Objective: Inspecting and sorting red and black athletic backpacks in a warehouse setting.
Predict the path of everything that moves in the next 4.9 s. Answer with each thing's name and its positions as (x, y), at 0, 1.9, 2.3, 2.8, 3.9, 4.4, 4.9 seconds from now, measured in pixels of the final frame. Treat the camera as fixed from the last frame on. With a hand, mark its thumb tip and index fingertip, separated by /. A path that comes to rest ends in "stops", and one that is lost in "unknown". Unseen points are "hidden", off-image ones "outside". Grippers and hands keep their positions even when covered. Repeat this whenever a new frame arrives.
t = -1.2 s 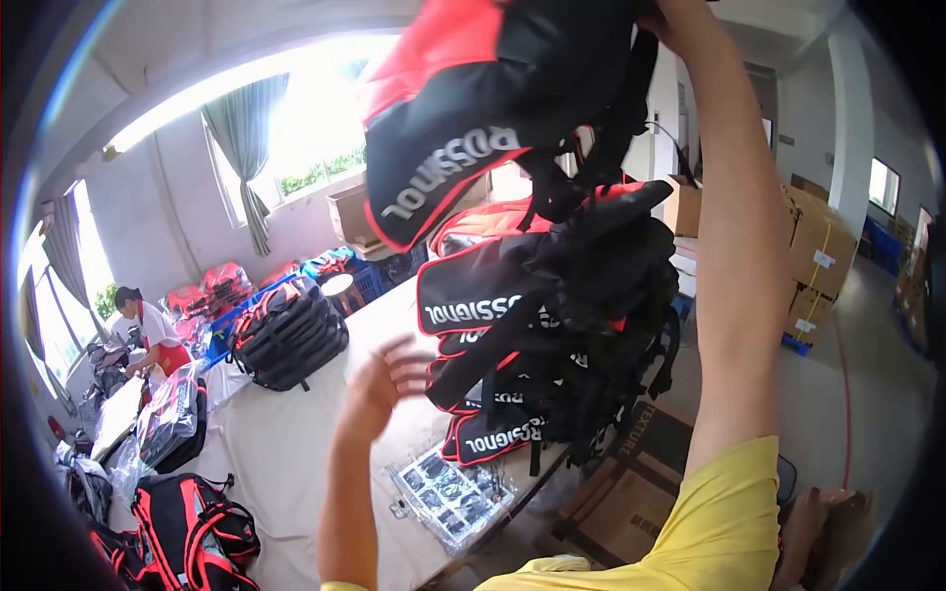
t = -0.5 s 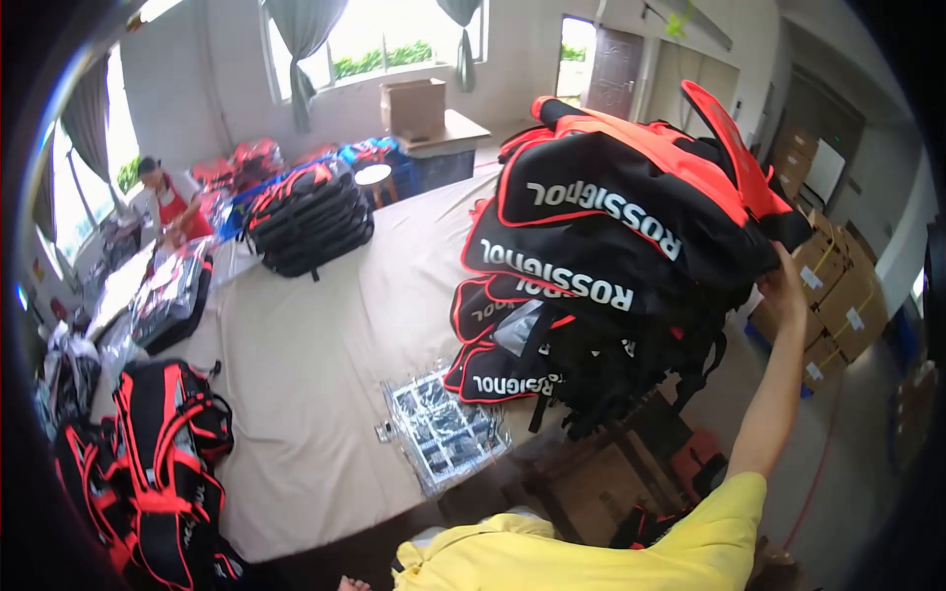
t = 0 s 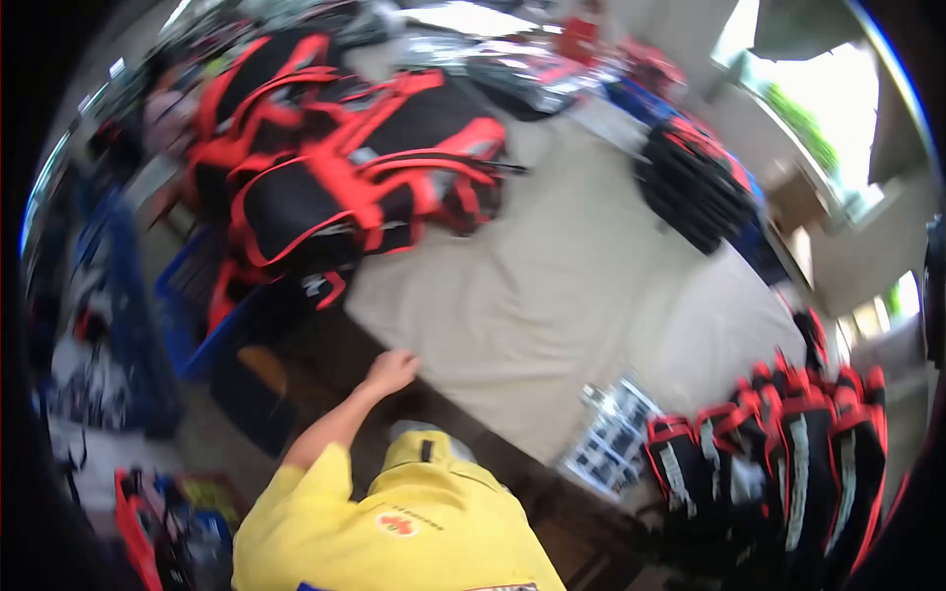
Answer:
red and black Rossignol backpack: (377, 163) (405, 260) (505, 274) (516, 306) (514, 316) (521, 311) (513, 298)
left hand: (418, 361)/(412, 363) (270, 100)/(294, 90) (455, 28)/(472, 7) (445, 372)/(479, 370) (447, 380)/(455, 354) (469, 328)/(466, 313) (421, 321)/(413, 314)
right hand: (798, 424)/(785, 412) (591, 345)/(596, 335) (362, 452)/(392, 430) (239, 547)/(216, 452) (505, 354)/(523, 335) (573, 330)/(573, 330) (466, 313)/(460, 299)

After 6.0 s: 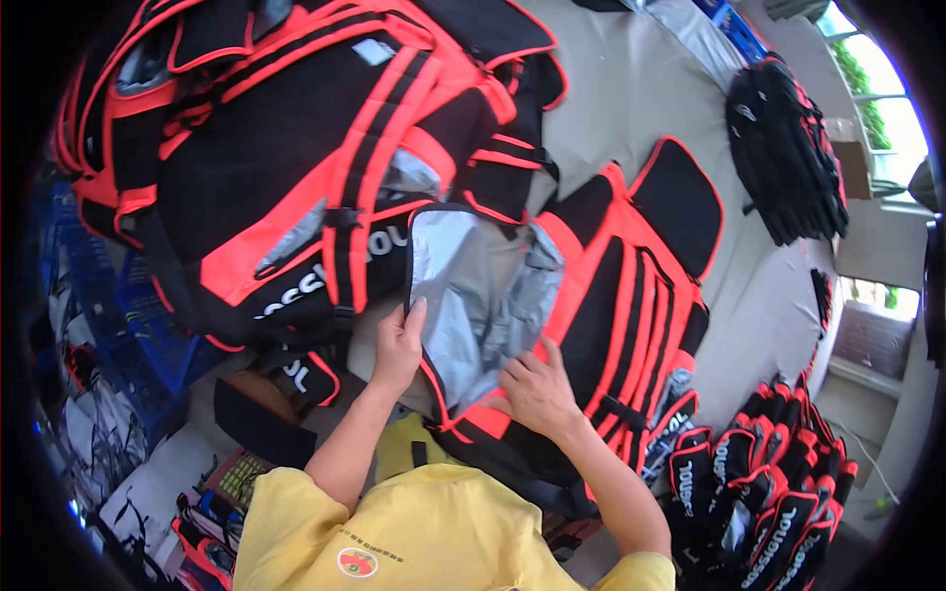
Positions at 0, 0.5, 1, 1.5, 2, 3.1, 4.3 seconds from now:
red and black Rossignol backpack: (606, 325) (597, 323) (603, 329) (593, 358) (600, 383) (622, 361) (588, 372)
left hand: (423, 305)/(428, 299) (396, 311)/(415, 297) (397, 321)/(394, 314) (522, 344)/(510, 315) (505, 365)/(508, 355) (609, 298)/(616, 353) (583, 346)/(601, 329)
right hand: (488, 400)/(508, 381) (508, 414)/(536, 419) (546, 305)/(603, 276) (625, 335)/(633, 302) (648, 374)/(661, 340) (629, 361)/(634, 336) (655, 400)/(668, 384)

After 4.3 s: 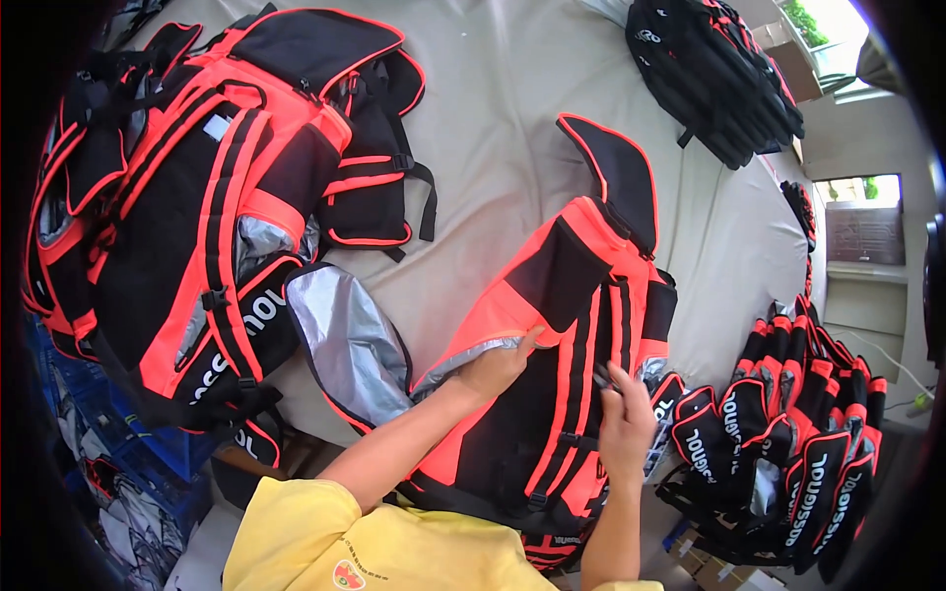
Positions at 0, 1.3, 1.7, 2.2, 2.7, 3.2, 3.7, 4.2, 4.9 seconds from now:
red and black Rossignol backpack: (540, 369) (542, 394) (541, 393) (530, 376) (535, 376) (537, 376) (538, 355) (543, 354) (538, 328)
small thread snips: (603, 378) (537, 311) (534, 308) (565, 329) (515, 308) (516, 312) hidden hidden hidden
left hand: (518, 347)/(532, 323) (544, 353)/(549, 345) (544, 353)/(543, 343) (508, 318)/(520, 329) (511, 323)/(522, 332) (511, 328)/(522, 331) (402, 256)/(433, 264) (503, 254)/(493, 219) (477, 263)/(465, 226)
right hand: (608, 392)/(620, 370) (549, 316)/(543, 297) (546, 314)/(545, 296) (572, 342)/(581, 323) (524, 321)/(530, 306) (530, 321)/(535, 312) (703, 525)/(709, 526) (662, 466)/(662, 465) (627, 247)/(629, 241)

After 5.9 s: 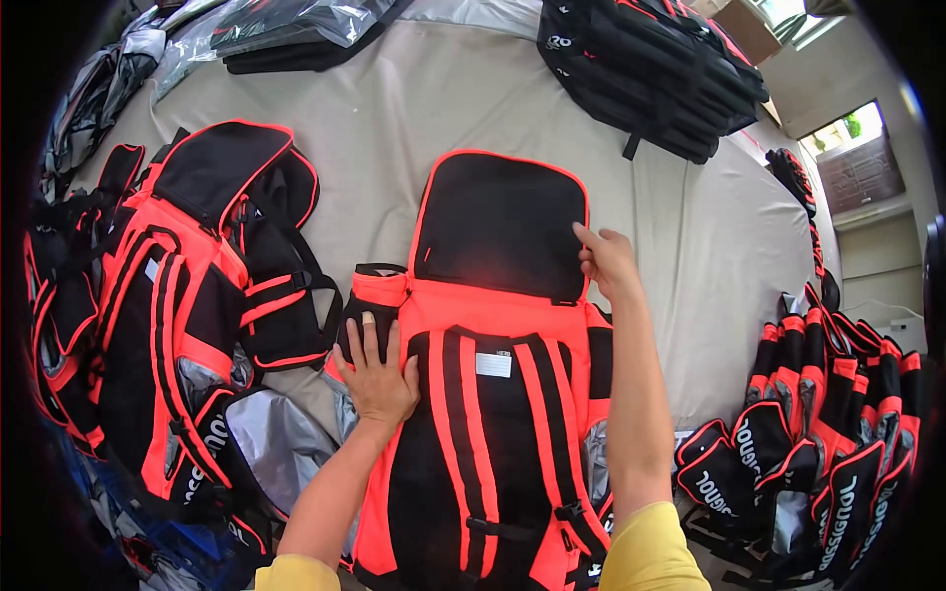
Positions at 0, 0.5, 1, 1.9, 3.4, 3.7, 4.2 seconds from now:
red and black Rossignol backpack: (480, 406) (475, 431) (467, 441) (476, 439) (462, 434) (466, 467) (451, 497)
left hand: (411, 360)/(394, 323) (382, 353)/(380, 323) (383, 345)/(380, 312) (422, 413)/(399, 376) (350, 357)/(395, 354) (405, 458)/(445, 422) (504, 473)/(504, 453)
right hand: (579, 238)/(591, 231) (556, 400)/(561, 402) (556, 390)/(561, 393) (566, 500)/(601, 473) (582, 397)/(547, 381) (581, 431)/(549, 406) (498, 546)/(509, 534)

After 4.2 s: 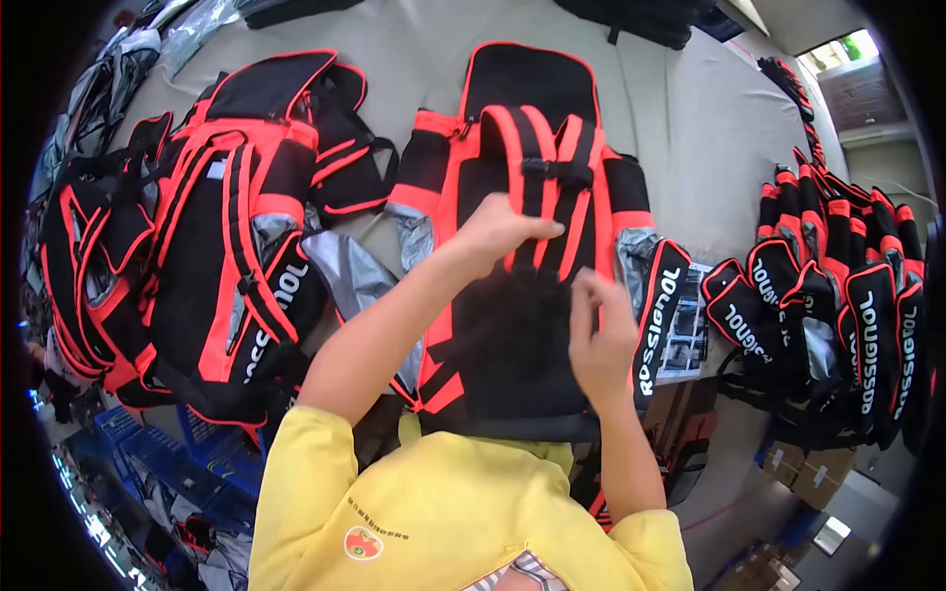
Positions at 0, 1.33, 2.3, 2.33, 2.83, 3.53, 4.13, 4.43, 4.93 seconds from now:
red and black Rossignol backpack: (520, 259) (537, 290) (555, 322) (555, 322) (555, 325) (540, 286) (582, 322) (583, 319) (522, 251)
left hand: (562, 230)/(559, 221) (498, 260)/(458, 217) (468, 443)/(461, 433) (480, 452)/(477, 443) (549, 466)/(541, 462) (396, 400)/(402, 392) (618, 472)/(656, 457) (619, 443)/(617, 412) (426, 374)/(440, 355)
right hand: (567, 307)/(576, 285) (586, 471)/(595, 467) (577, 469)/(581, 449) (570, 473)/(572, 450) (557, 471)/(568, 446) (667, 384)/(659, 375) (618, 480)/(646, 450) (681, 522)/(678, 494) outside

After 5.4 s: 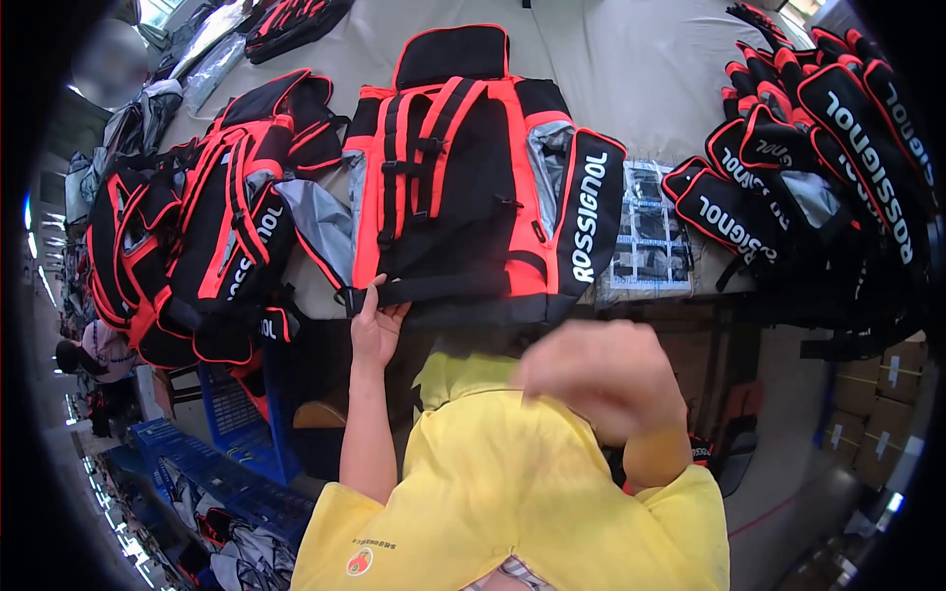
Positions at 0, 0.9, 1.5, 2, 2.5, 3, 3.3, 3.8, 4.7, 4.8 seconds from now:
red and black Rossignol backpack: (451, 185) (457, 187) (455, 172) (459, 186) (494, 160) (485, 153) (479, 156) (490, 164) (449, 193) (461, 192)
left hand: (369, 287)/(381, 275) (512, 261)/(513, 225) (547, 209)/(544, 180) (583, 233)/(576, 200) (583, 202)/(558, 186) (512, 194)/(524, 190) (503, 189)/(521, 187) (526, 190)/(527, 189) (400, 345)/(385, 299) (411, 338)/(411, 291)
right hand: (543, 381)/(522, 380) (563, 315)/(562, 324) (583, 211)/(613, 190) (599, 250)/(599, 231) (636, 288)/(625, 282) (643, 264)/(631, 261) (639, 257)/(628, 266) (642, 261)/(628, 272) (574, 321)/(598, 293) (567, 317)/(596, 288)

